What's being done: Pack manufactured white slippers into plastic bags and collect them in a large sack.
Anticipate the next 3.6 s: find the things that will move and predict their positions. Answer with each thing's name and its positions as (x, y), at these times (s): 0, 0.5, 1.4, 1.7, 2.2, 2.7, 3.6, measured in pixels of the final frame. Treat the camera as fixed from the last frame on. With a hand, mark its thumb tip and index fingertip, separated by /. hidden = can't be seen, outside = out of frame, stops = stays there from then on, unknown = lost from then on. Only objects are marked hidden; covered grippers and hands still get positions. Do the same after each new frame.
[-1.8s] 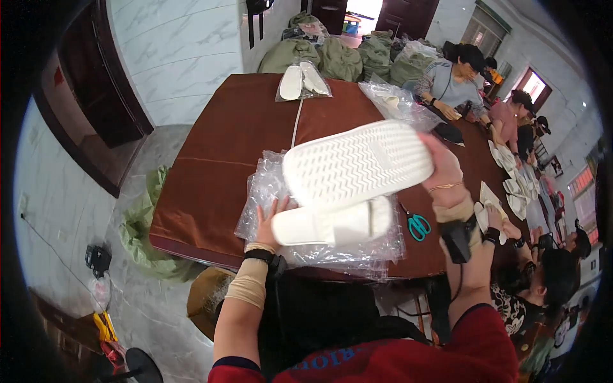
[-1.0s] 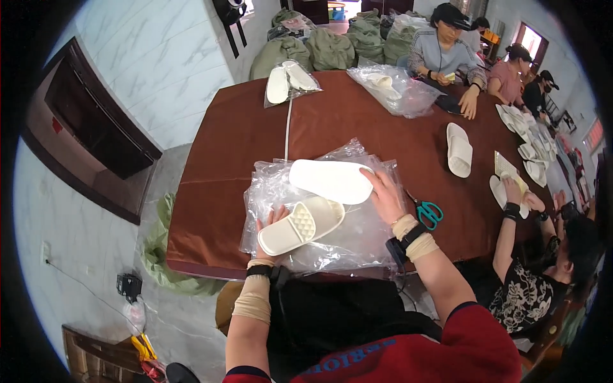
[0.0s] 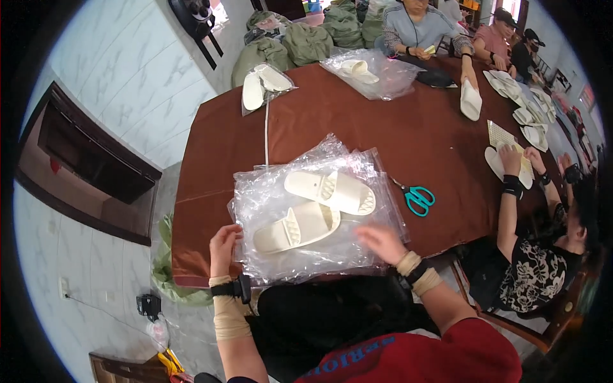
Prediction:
white slipper: (330, 191) (330, 191) (330, 191) (330, 191) (330, 191) (328, 192) (261, 244)
white slipper: (297, 228) (297, 228) (294, 230) (292, 231) (301, 225) (301, 225) (273, 252)
teal-handled scissors: (414, 196) (405, 203) (346, 233) (337, 224) (402, 203) (406, 206) (415, 212)
left hand: (238, 232)/(243, 226) (307, 207)/(306, 202) (306, 217)/(304, 216) (308, 218)/(306, 217) (255, 228)/(259, 225) (187, 315)/(188, 312) (282, 272)/(268, 244)
right hand: (366, 239)/(362, 232) (412, 211)/(411, 192) (343, 238)/(341, 237) (329, 224)/(335, 232) (399, 204)/(403, 188) (361, 194)/(353, 183) (258, 227)/(267, 235)

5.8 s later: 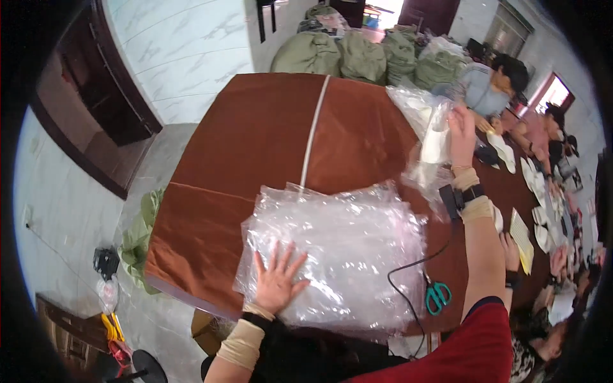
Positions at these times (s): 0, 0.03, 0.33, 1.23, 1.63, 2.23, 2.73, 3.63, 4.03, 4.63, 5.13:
clear plastic bag: (433, 153) (442, 159) (483, 217) (328, 294) (335, 301) (329, 297) (313, 298) (322, 284) (326, 279) stops
white slipper: (433, 142) (442, 150) (492, 246) (332, 276) (332, 286) (330, 289) (304, 288) (497, 256) (330, 306) (340, 319) (340, 319)
white slipper: (441, 129) (449, 138) (499, 218) (328, 306) (327, 310) (335, 304) (319, 307) (471, 266) (320, 298) stops
left hand: (311, 283)/(306, 253) (310, 282)/(306, 252) (309, 274)/(298, 240) (300, 270)/(297, 243) (263, 260)/(266, 242) (276, 264)/(281, 243) (281, 269)/(282, 246) unknown
right hand: (448, 116)/(454, 108) (459, 120)/(466, 112) (492, 188)/(508, 166) (392, 270)/(385, 265) (388, 271)/(375, 271) (369, 262)/(361, 258) (348, 286)/(336, 267) (490, 249)/(491, 240) (352, 273)/(350, 259) (431, 285)/(432, 272) (434, 302)/(443, 286)

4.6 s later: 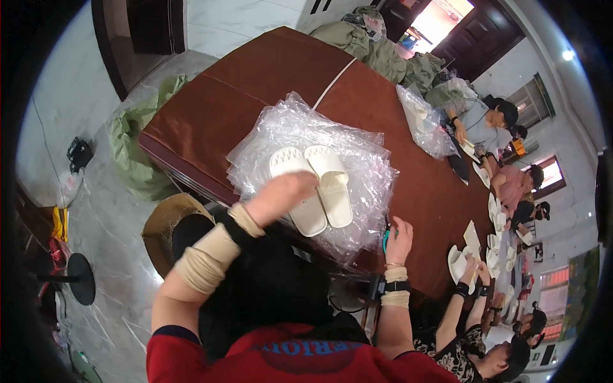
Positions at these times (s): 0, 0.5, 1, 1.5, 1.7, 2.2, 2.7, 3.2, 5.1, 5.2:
teal-handled scissors: (388, 235) (390, 247) (378, 225) (338, 192) (354, 201) (392, 224) (392, 235) (392, 235) (398, 223) (395, 220)
white slipper: (329, 185) (329, 185) (329, 185) (329, 185) (329, 185) (329, 185) (319, 186) (310, 197) hidden hidden
thin clear plastic tie: hidden hidden (325, 188) (333, 187) (340, 191) (194, 161) hidden hidden hidden hidden
left hand: (311, 194)/(314, 181) (325, 217)/(323, 193) (330, 194)/(327, 196) (334, 196)/(332, 197) (337, 198)/(337, 198) (172, 166)/(184, 162) (166, 226)/(151, 216) (261, 178)/(267, 161) (271, 191)/(281, 166) (269, 192)/(278, 166)
right hand: (389, 231)/(393, 219) (387, 256)/(398, 243) (374, 235)/(388, 215) (338, 205)/(350, 183) (354, 208)/(364, 189) (394, 202)/(393, 203) (347, 166)/(342, 169) (359, 205)/(355, 201) (400, 232)/(405, 219) (398, 231)/(404, 218)

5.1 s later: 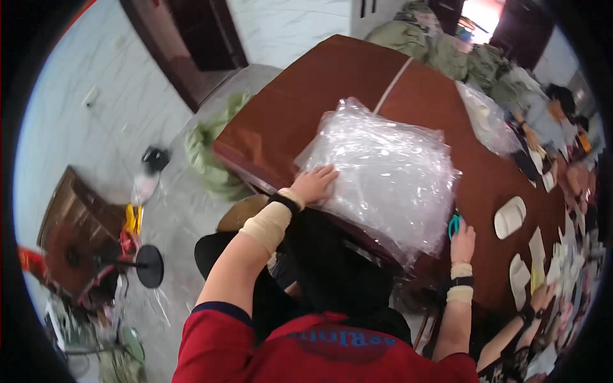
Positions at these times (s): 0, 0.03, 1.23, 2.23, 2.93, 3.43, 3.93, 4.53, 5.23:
teal-handled scissors: (455, 223) (452, 220) (386, 188) (343, 174) stops
cardboard scrap box: (239, 216) (239, 216) (239, 216) (224, 258) (230, 297) (212, 278) hidden hidden (211, 265)
large green sack: (211, 153) (211, 153) (211, 153) (211, 153) (211, 153) (211, 153) (211, 153) (218, 139) (229, 148)
left hand: (328, 196)/(336, 172) (326, 197)/(334, 173) (311, 186)/(314, 165) (240, 271)/(239, 268) (264, 327)/(262, 327) (232, 299)/(238, 297) (165, 208)/(167, 210) (175, 125)/(180, 123) (198, 156)/(217, 149)
right hand: (456, 233)/(462, 219) (455, 232)/(460, 218) (395, 215)/(395, 202) (310, 207)/(292, 179) (315, 207)/(295, 182) (314, 206)/(310, 192) (217, 168)/(221, 168) (194, 148)/(209, 143) (219, 153)/(220, 155)

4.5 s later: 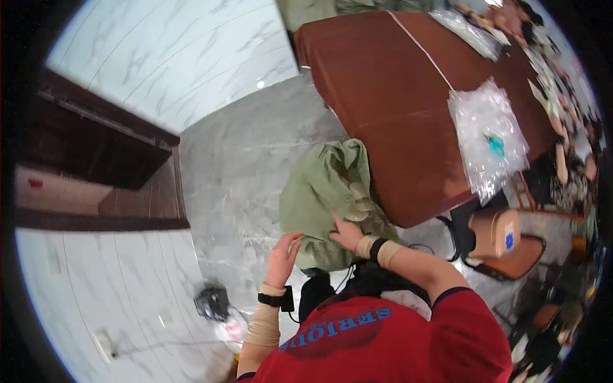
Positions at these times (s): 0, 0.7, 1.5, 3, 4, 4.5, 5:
large green sack: (330, 203) (332, 201) (330, 203) (331, 179) (331, 179) (333, 218) (330, 209)
bundle of bagged white slippers: hidden (340, 203) (337, 204) (387, 223) (478, 73) stops
left hand: (300, 242)/(300, 233) (313, 239)/(323, 213) (327, 211)/(353, 191) (329, 170)/(351, 168) (440, 105)/(445, 108) (298, 198)/(296, 197) (311, 176)/(324, 192)
right hand: (329, 236)/(332, 216) (341, 214)/(338, 214) (315, 254)/(320, 251) (361, 208)/(384, 209) (396, 174)/(390, 174) (276, 221)/(275, 223) (335, 224)/(347, 233)

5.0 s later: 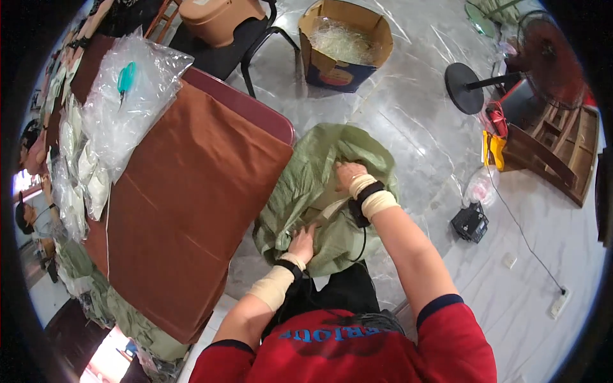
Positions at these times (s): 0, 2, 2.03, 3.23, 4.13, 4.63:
bundle of bagged white slippers: (326, 203) (86, 209) (85, 209) (107, 199) stops
bundle of bagged white slippers: hidden hidden hidden (360, 207) (363, 213) (306, 242)
left hand: (309, 245)/(315, 220) (84, 219)/(75, 201) (92, 216)/(83, 200) (354, 227)/(347, 197) (337, 220)/(334, 206) (254, 273)/(239, 247)
right hand: (339, 187)/(339, 167) (142, 214)/(142, 203) (168, 217)/(170, 211) (375, 200)/(385, 188) (396, 210)/(396, 197) (450, 226)/(436, 180)

